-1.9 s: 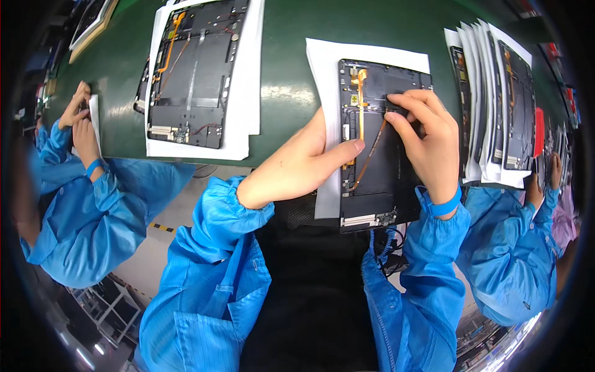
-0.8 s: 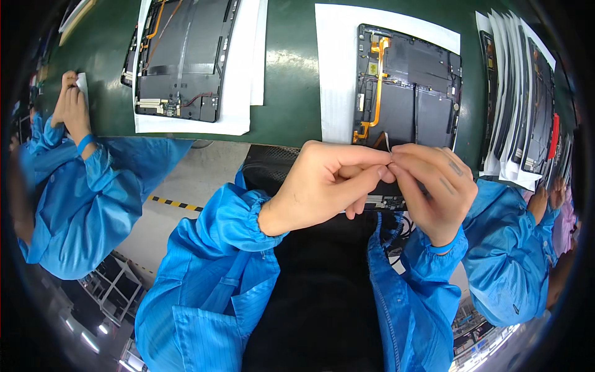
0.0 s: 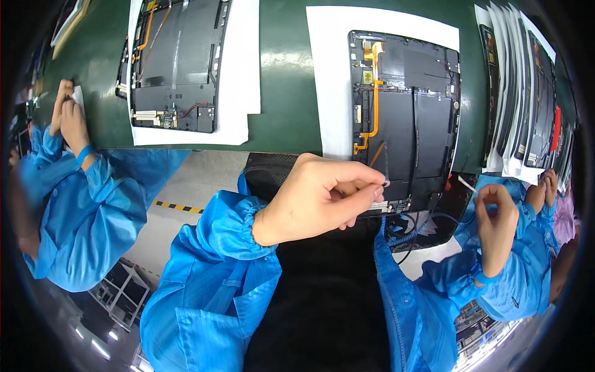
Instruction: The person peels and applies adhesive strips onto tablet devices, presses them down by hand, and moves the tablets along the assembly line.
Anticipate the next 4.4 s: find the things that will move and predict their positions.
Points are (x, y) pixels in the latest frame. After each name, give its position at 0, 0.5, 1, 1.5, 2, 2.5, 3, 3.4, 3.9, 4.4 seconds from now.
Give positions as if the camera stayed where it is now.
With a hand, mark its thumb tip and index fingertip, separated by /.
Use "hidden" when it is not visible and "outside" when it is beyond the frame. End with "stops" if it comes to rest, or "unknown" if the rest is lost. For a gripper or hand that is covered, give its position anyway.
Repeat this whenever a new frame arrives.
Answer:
black tablet chassis on white sheet: (404, 119) (404, 119) (400, 119) (403, 114) (403, 114) (399, 112) (400, 115) (402, 116) (388, 116) (401, 117)
thin copper flex strip: (383, 153) (386, 148) (388, 129) (390, 131) (390, 130) (394, 114) (397, 109) (390, 115) (379, 123) (379, 123)
thin black flex strip: (415, 139) (415, 139) (415, 139) (415, 139) (415, 139) (415, 139) (415, 139) (415, 139) (415, 139) (410, 173)
left hand: (368, 192)/(382, 183) (382, 183)/(383, 173) (352, 176)/(370, 150) (357, 180)/(379, 152) (358, 180)/(382, 147) (365, 166)/(392, 128) (368, 161)/(397, 118) (375, 141)/(402, 99) (364, 152)/(372, 133) (394, 202)/(405, 190)
right hand: (483, 201)/(484, 197) (399, 175)/(405, 160) (417, 100)/(421, 94) (415, 101)/(418, 93) (414, 100)/(418, 95) (412, 102)/(419, 93) (413, 97)/(415, 92) (430, 82)/(429, 70) (411, 96)/(414, 87) (398, 211)/(415, 201)

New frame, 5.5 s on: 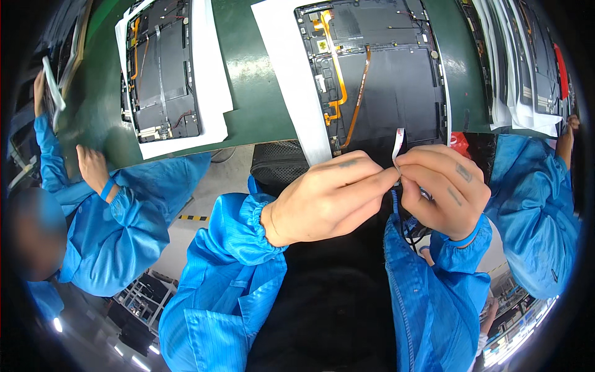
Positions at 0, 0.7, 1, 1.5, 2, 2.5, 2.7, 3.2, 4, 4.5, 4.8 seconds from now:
black tablet chassis on white sheet: (377, 82) (377, 82) (377, 82) (377, 82) (377, 82) (377, 82) (377, 82) (377, 82) (394, 92) (359, 93) (359, 93)
thin black flex strip: (399, 144) (400, 148) (396, 150) (395, 148) (397, 151) (393, 152) (393, 156) (392, 159) (411, 218) (389, 217) (383, 176)
long white backing strip: (398, 146) (399, 150) (394, 152) (394, 150) (396, 153) (391, 154) (391, 159) (391, 161) (458, 169) hidden hidden
left hand: (374, 191)/(390, 175) (373, 194)/(391, 180) (371, 195)/(385, 181) (372, 193)/(389, 179) (376, 196)/(392, 184) (377, 195)/(393, 183) (368, 201)/(385, 191) (370, 202)/(385, 196) (358, 246)/(381, 249) (363, 260)/(378, 255) (367, 219)/(369, 184)
right hand: (407, 174)/(410, 162) (405, 179)/(406, 170) (403, 180)/(402, 173) (402, 180)/(401, 171) (404, 184)/(403, 174) (403, 183)/(403, 174) (399, 190)/(396, 181) (400, 193)/(398, 184) (497, 165)/(496, 164) (414, 229)/(415, 216) (406, 206)/(405, 192)

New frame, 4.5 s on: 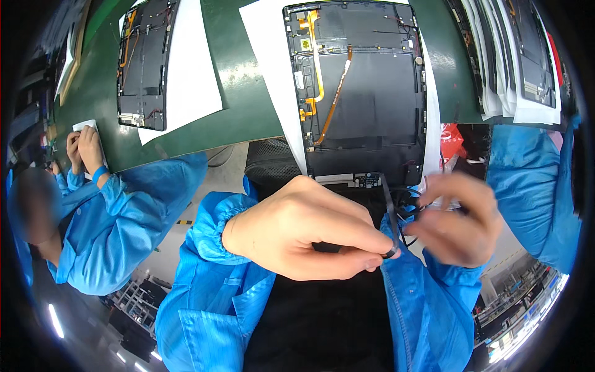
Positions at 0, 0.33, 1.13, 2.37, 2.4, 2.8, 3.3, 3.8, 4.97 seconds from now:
black tablet chassis on white sheet: (358, 88) (358, 88) (355, 87) (353, 87) (354, 86) (361, 85) (365, 85) (366, 84) (331, 86)
thin black flex strip: (390, 212) (383, 170) (377, 113) (374, 108) (374, 108) (382, 106) (385, 112) (384, 108) hidden
left hand: (364, 258)/(380, 252) (367, 216)/(369, 179) (341, 197)/(380, 170) (346, 188)/(375, 146) (347, 187)/(375, 146) (358, 182)/(382, 140) (370, 151)/(379, 107) (365, 122)/(380, 82) (284, 139)/(281, 104)
right hand: (416, 225)/(418, 211) (407, 199)/(407, 183) (379, 53)/(384, 39) (376, 55)/(381, 41) (376, 56)/(380, 41) (386, 57)/(390, 43) (388, 59)/(394, 45) (391, 50)/(391, 42) (478, 114)/(480, 109)

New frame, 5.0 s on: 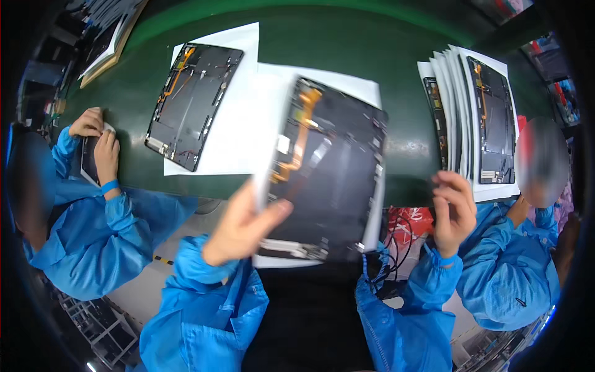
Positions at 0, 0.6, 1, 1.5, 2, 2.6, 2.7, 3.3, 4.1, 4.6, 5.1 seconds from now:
black tablet chassis on white sheet: (325, 172) (202, 126) stops
black tablet chassis on white sheet: (494, 121) (494, 121) (494, 117) (475, 146) (363, 190) (354, 176) stops
thin copper flex strip: hidden (488, 114) (488, 114) (488, 114) (350, 192) (349, 205) stops
left hand: (287, 206)/(286, 179) (135, 146)/(127, 126) (254, 187)/(262, 163) (418, 193)/(422, 160) (336, 228)/(340, 188) (340, 213)/(355, 213) (343, 217)/(355, 219) (342, 231)/(354, 224) (340, 234)/(352, 232) (341, 235)/(355, 229) (349, 236)/(358, 238)
right hand: (432, 192)/(434, 189) (474, 202)/(485, 183) (490, 187)/(490, 179) (446, 234)/(456, 232) (377, 169)/(379, 156) (354, 222)/(355, 216) (348, 232)/(349, 221) (359, 223)/(357, 213) (358, 229)/(358, 216) (362, 231)/(363, 218) (364, 231)/(366, 216)

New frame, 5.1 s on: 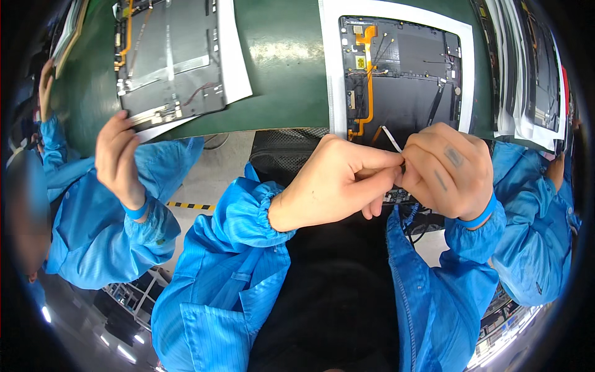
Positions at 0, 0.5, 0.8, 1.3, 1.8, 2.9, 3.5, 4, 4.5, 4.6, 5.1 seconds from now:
black tablet chassis on white sheet: (403, 100) (403, 100) (403, 100) (403, 100) (403, 100) (412, 115) (422, 118) (425, 115) (423, 107) stops
thin copper flex strip: (382, 131) (387, 138) (391, 136) (401, 137) (402, 139) (401, 134) (416, 129) (418, 125) (420, 109) (423, 104) (423, 96)
short white backing strip: (392, 139) (440, 120) (437, 122) (432, 128) (428, 126) hidden hidden hidden hidden hidden hidden
left hand: (390, 172)/(400, 175) (375, 176)/(393, 167) (378, 177)/(390, 177) (392, 169)/(393, 176) (390, 168)/(393, 178) (373, 162)/(387, 126) (370, 183)/(398, 150) (377, 175)/(404, 138) (384, 162)/(413, 126) (385, 159)/(416, 123) (383, 141)/(420, 109)
right hand: (408, 166)/(415, 147) (461, 123)/(466, 119) (513, 191)/(512, 186) (491, 161)/(492, 155) (432, 142)/(441, 133) (429, 122)/(430, 112) (434, 96)/(440, 94) (433, 98)/(442, 95) (430, 97)/(439, 92) (431, 95)/(440, 90) (429, 90)/(434, 84)

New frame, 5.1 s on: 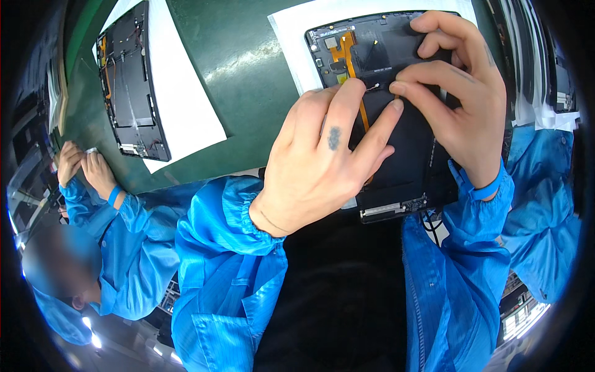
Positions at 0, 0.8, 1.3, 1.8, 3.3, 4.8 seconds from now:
black tablet chassis on white sheet: (392, 116) (379, 121) (379, 121) (379, 121) (379, 121) (380, 128)
thin copper flex strip: (397, 98) (365, 129) stops
thin black flex strip: (432, 156) (410, 137) (382, 185) (405, 183) (398, 235) (392, 132)
left hand: (366, 148)/(397, 111) (346, 166)/(353, 135) (354, 211)/(369, 202) (382, 217)/(396, 207) (367, 266)/(382, 255) (366, 216)/(382, 193)
right hand: (406, 86)/(411, 79) (422, 161)/(422, 155) (407, 175)/(403, 165) (400, 211)/(413, 206) (403, 270)/(419, 254) (404, 73)/(407, 59)

